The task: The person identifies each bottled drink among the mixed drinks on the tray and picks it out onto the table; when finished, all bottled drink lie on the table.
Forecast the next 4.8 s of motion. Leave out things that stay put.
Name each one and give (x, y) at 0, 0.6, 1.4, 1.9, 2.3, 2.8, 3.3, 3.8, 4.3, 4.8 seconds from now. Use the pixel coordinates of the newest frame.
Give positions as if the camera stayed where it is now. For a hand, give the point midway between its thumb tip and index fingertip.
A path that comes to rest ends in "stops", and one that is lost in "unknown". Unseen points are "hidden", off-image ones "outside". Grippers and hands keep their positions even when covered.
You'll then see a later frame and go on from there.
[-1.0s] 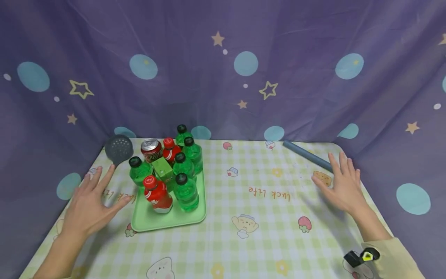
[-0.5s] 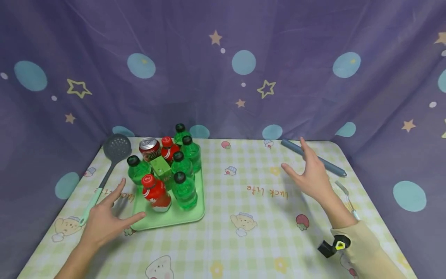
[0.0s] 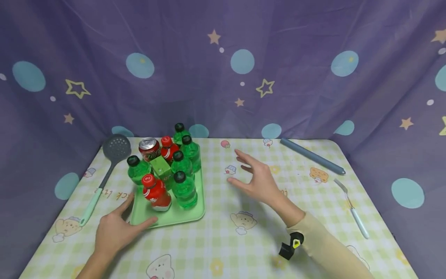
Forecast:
green soda bottle with black cap: (184, 191) (184, 191) (184, 190) (196, 179) (209, 159) (221, 141) stops
right hand: (227, 164) (184, 179) (174, 187) (185, 176) (199, 155) (212, 136) stops

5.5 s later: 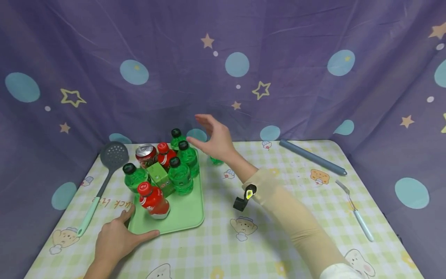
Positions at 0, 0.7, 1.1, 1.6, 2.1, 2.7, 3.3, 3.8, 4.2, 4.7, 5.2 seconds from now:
green soda bottle with black cap: (188, 158) (188, 158) (188, 155) (188, 156) (189, 153) (201, 141) (232, 130) (246, 132) (245, 139) (241, 144) (241, 144)
left hand: (139, 219) (139, 220) (139, 220) (139, 220) (138, 222) (136, 240) (130, 238) (133, 220) stops
right hand: (186, 127) (176, 146) (177, 148) (178, 149) (179, 145) (192, 130) (224, 115) (239, 119) (239, 126) (235, 131) (236, 133)

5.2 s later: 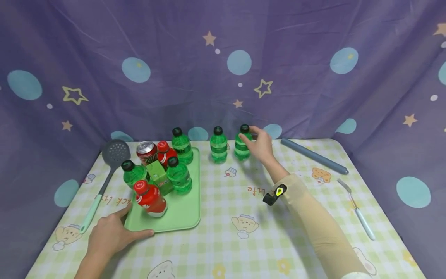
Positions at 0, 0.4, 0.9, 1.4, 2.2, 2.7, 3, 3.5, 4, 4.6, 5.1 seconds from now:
green soda bottle with black cap: (179, 176) (179, 176) (179, 176) (179, 176) (179, 176) (179, 176) (178, 176) (179, 176) (184, 166) (206, 150) (228, 140)
right hand: (237, 131) (236, 129) (227, 111) (198, 120) (171, 158) (171, 166) (170, 169) (170, 170) (177, 160) (200, 146) (222, 135)

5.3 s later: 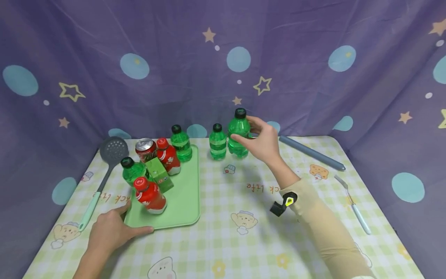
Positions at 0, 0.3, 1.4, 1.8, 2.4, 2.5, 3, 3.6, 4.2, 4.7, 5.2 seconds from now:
green soda bottle with black cap: (239, 132) (249, 128) (269, 134) (268, 137) stops
right hand: (233, 127) (244, 123) (264, 128) (263, 132) (262, 132) (262, 133) (261, 132) (254, 112) (211, 97) (179, 114) (174, 126)

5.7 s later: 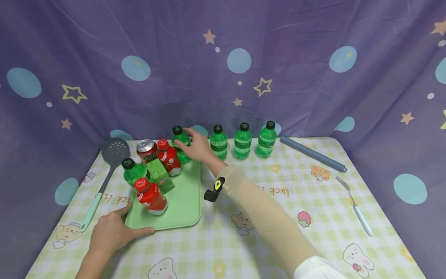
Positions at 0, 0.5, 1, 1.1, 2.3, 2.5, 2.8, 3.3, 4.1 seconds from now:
green soda bottle with black cap: (182, 144) (182, 144) (182, 145) (182, 145) (215, 105) (234, 102) (261, 101) (291, 104) (300, 123)
right hand: (174, 134) (174, 136) (174, 137) (175, 137) (210, 96) (229, 94) (257, 93) (289, 95) (298, 115)

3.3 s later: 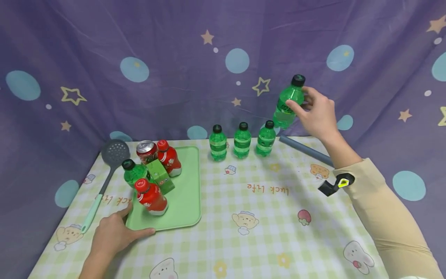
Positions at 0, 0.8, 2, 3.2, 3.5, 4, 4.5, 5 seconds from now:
green soda bottle with black cap: (289, 103) (299, 122) (291, 137) stops
right hand: (288, 95) (297, 114) (290, 130) (289, 127) (289, 112) (264, 95) (221, 95) (185, 112)

